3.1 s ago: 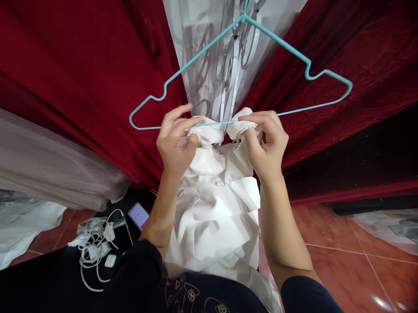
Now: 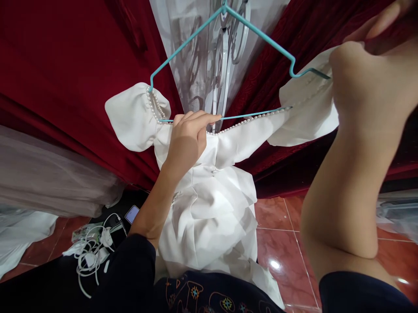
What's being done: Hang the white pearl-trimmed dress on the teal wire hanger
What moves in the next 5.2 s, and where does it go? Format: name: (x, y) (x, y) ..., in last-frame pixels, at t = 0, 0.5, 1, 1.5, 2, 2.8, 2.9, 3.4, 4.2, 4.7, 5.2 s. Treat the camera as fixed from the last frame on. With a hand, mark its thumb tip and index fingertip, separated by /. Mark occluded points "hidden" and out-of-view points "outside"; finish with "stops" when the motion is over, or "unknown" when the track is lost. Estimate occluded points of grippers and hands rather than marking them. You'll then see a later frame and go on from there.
white pearl-trimmed dress: (209, 191) (208, 194) (206, 190) (208, 192) (205, 192) (206, 188) (205, 185) stops
teal wire hanger: (225, 71) (227, 72) (224, 72) (227, 72) (226, 71) (220, 63) (220, 63) (220, 63) (220, 63) (217, 61) (222, 68)
left hand: (203, 124)/(224, 124) (206, 125)/(225, 126) (203, 123)/(221, 126) (206, 131)/(220, 125) (207, 145)/(205, 135) (208, 142)/(198, 142) (202, 142)/(188, 141) (166, 140)/(163, 142) (161, 129)/(156, 131) (152, 120)/(133, 120) (133, 126)/(112, 125)

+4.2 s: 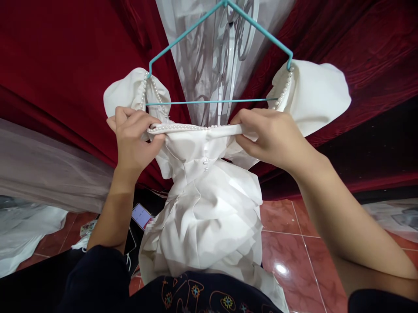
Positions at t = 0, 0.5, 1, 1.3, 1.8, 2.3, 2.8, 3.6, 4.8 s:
white pearl-trimmed dress: (208, 184) (207, 183) (208, 185) (208, 187) (207, 192) (211, 189) (210, 188) (209, 197) (208, 205)
teal wire hanger: (222, 59) (221, 58) (226, 65) (232, 67) (228, 67) (226, 63) (220, 66) (233, 66) (246, 69)
left hand: (164, 128)/(159, 131) (156, 120)/(138, 120) (137, 126)/(117, 125) (126, 121)/(121, 117) (137, 123)/(136, 125) (149, 116)/(139, 108) (139, 113)/(130, 102) (146, 117)/(143, 107) (139, 152)/(117, 162)
right hand: (241, 135)/(230, 132) (226, 124)/(218, 98) (225, 115)/(225, 115) (231, 113)/(231, 116) (233, 119)/(224, 113) (265, 100)/(282, 64) (335, 73)/(339, 66) (255, 122)/(249, 96) (248, 120)/(238, 114)

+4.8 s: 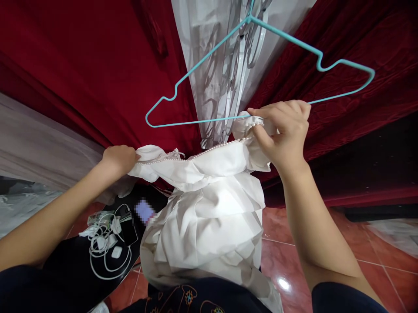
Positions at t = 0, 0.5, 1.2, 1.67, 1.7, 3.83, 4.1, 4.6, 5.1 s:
white pearl-trimmed dress: (209, 202) (213, 199) (215, 198) (215, 196) (214, 196) (213, 190) (215, 190) (214, 191) (206, 189)
teal wire hanger: (251, 76) (246, 79) (242, 78) (241, 78) (242, 78) (226, 78) (231, 77) (242, 77) (231, 96)
left hand: (148, 148)/(128, 156) (144, 133)/(127, 108) (128, 112)/(128, 100) (159, 71)/(157, 65) (159, 69)/(157, 65) (188, 101)/(199, 119) (195, 107)/(204, 120) (208, 126)/(215, 128) (167, 108)/(176, 97)
right hand: (253, 123)/(244, 117) (249, 126)/(242, 118) (248, 126)/(240, 118) (244, 128)/(238, 118) (245, 128)/(239, 118) (324, 95)/(334, 70) (254, 118)/(240, 117) (277, 116)/(262, 120) (297, 117)/(282, 124)

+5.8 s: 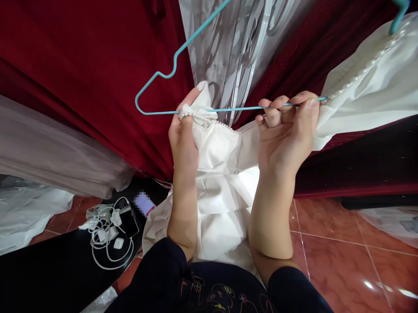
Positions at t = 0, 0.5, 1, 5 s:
teal wire hanger: (265, 48) (262, 44) (263, 41) (253, 51)
left hand: (188, 109)/(197, 106) (175, 95)/(190, 109) (183, 98)/(186, 111) (169, 99)/(189, 112)
right hand: (315, 95)/(291, 106) (324, 92)/(397, 49) outside/(413, 82) unknown

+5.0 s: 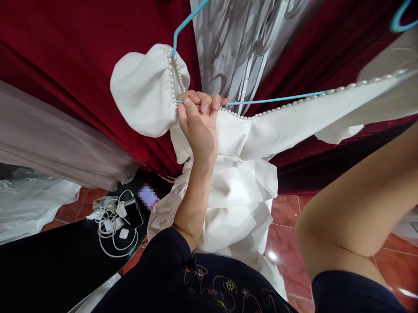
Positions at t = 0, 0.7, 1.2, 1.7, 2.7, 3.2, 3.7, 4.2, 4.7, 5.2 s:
white pearl-trimmed dress: hidden hidden (225, 181) (221, 181) (231, 183) (229, 185) (231, 184) (227, 190) (228, 194) (221, 188)
teal wire hanger: (271, 37) (277, 26) (276, 28) (287, 26) (275, 26) (265, 23) (270, 26) (277, 21) (322, 27) (317, 25)
left hand: (177, 90)/(198, 104) (179, 90)/(193, 106) (185, 92)/(197, 104) (190, 113)/(178, 102) (203, 104)/(205, 112) (194, 102)/(192, 107) (196, 100)/(195, 104) (203, 98)/(203, 106) (197, 115)/(200, 108) (159, 41)/(158, 33)

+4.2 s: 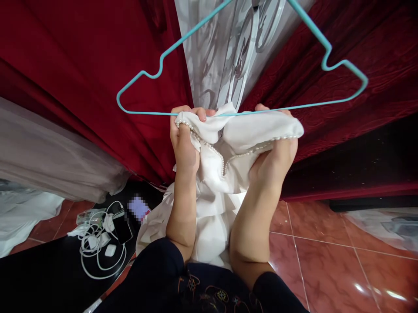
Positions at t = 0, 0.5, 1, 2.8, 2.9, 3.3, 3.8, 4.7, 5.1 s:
white pearl-trimmed dress: (214, 196) (216, 200) (209, 194) (219, 182) (218, 184) (213, 184) (209, 185) (207, 181) (212, 186)
teal wire hanger: (245, 54) (280, 60) (277, 58) (242, 56) (243, 56) (245, 55) (248, 55) (256, 57) (245, 61)
left hand: (190, 111)/(190, 118) (186, 125)/(189, 119) (150, 61)/(149, 55) (189, 99)/(186, 109) (190, 101)/(188, 111) (197, 104)/(191, 111) (170, 123)/(163, 126) (126, 103)/(126, 96) (181, 118)/(180, 105)
right hand: (277, 123)/(273, 113) (293, 122)/(289, 123) (293, 120)/(285, 121) unknown

